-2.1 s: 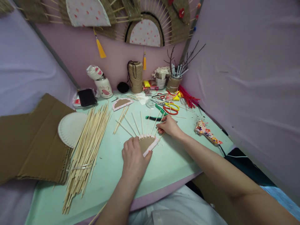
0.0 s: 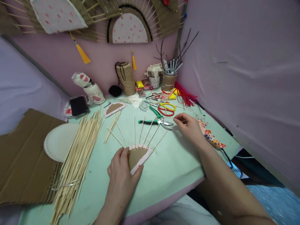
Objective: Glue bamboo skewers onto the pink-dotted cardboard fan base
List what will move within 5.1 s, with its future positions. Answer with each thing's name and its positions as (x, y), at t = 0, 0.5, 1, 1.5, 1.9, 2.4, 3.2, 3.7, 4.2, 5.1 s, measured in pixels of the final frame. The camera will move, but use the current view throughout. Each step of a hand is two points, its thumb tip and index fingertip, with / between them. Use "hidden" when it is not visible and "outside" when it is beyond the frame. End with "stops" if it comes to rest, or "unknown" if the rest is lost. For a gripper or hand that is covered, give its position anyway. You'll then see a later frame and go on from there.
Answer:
bamboo skewer: (161, 139) (162, 141) (160, 142) (150, 143) stops
right hand: (175, 119)/(174, 120) (178, 121)/(177, 122) (174, 126)/(173, 127) (157, 133)/(152, 134) (153, 135)/(152, 138) (147, 134)/(146, 136) (146, 134)/(147, 137) (146, 134)/(147, 137) (160, 115)/(156, 115) (146, 137)/(146, 140)

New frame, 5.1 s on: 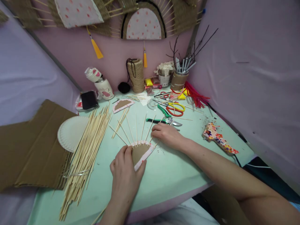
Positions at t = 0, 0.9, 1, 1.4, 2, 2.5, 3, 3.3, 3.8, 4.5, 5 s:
green-handled pruning shears: (168, 119) (168, 119) (168, 119) (168, 119) (168, 119) (168, 119) (168, 119) (168, 119) (168, 119) (168, 116) (169, 109)
right hand: (153, 135)/(153, 138) (151, 138)/(151, 140) (151, 139)/(151, 140) (152, 138)/(151, 142) (151, 141)/(151, 142) (150, 141)/(151, 143) (151, 140)/(149, 142) (158, 128)/(152, 130) (159, 126)/(159, 124) (165, 119)/(167, 120) (166, 112)/(168, 111)

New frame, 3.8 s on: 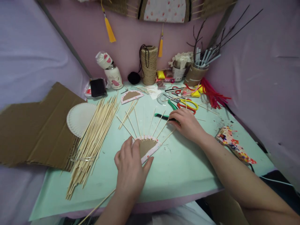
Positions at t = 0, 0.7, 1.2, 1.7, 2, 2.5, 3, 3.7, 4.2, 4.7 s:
green-handled pruning shears: (174, 112) (179, 113) (181, 105) (181, 109) stops
short bamboo stick piece: hidden hidden hidden hidden hidden hidden hidden hidden (198, 116) (183, 124)
left hand: (146, 154)/(140, 141) (144, 154)/(137, 142) (144, 155)/(137, 142) (145, 154)/(137, 142) (146, 155)/(140, 142) (153, 156)/(154, 145) (153, 156)/(153, 146) (151, 156)/(153, 144) (150, 156)/(151, 146) (148, 161)/(149, 152)
right hand: (169, 122)/(168, 121) (175, 116)/(177, 117) (177, 108)/(179, 108) (159, 133)/(157, 133) (161, 132)/(158, 136) (164, 132)/(158, 139) (162, 132)/(158, 140) (161, 133)/(157, 140) (203, 116)/(201, 118) unknown

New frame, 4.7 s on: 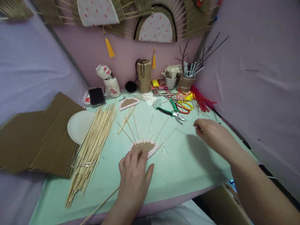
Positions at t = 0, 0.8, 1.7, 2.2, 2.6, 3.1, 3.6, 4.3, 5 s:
short bamboo stick piece: (177, 127) (152, 143) (152, 145) (152, 144) (153, 144) (157, 145) stops
left hand: (147, 162)/(148, 154) (159, 159)/(151, 144) (152, 158)/(150, 144) (154, 157)/(151, 144) (154, 157)/(151, 144) (154, 158)/(151, 144) (156, 158)/(151, 144) (158, 159)/(152, 144) (160, 159)/(152, 145)

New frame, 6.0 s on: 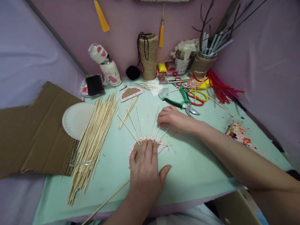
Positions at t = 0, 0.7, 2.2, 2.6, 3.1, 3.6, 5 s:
right hand: (160, 123)/(160, 128) (160, 124)/(160, 128) (160, 125)/(160, 128) (161, 124)/(160, 128) (173, 113)/(170, 114) (184, 109)/(181, 109) (161, 144)/(161, 147)

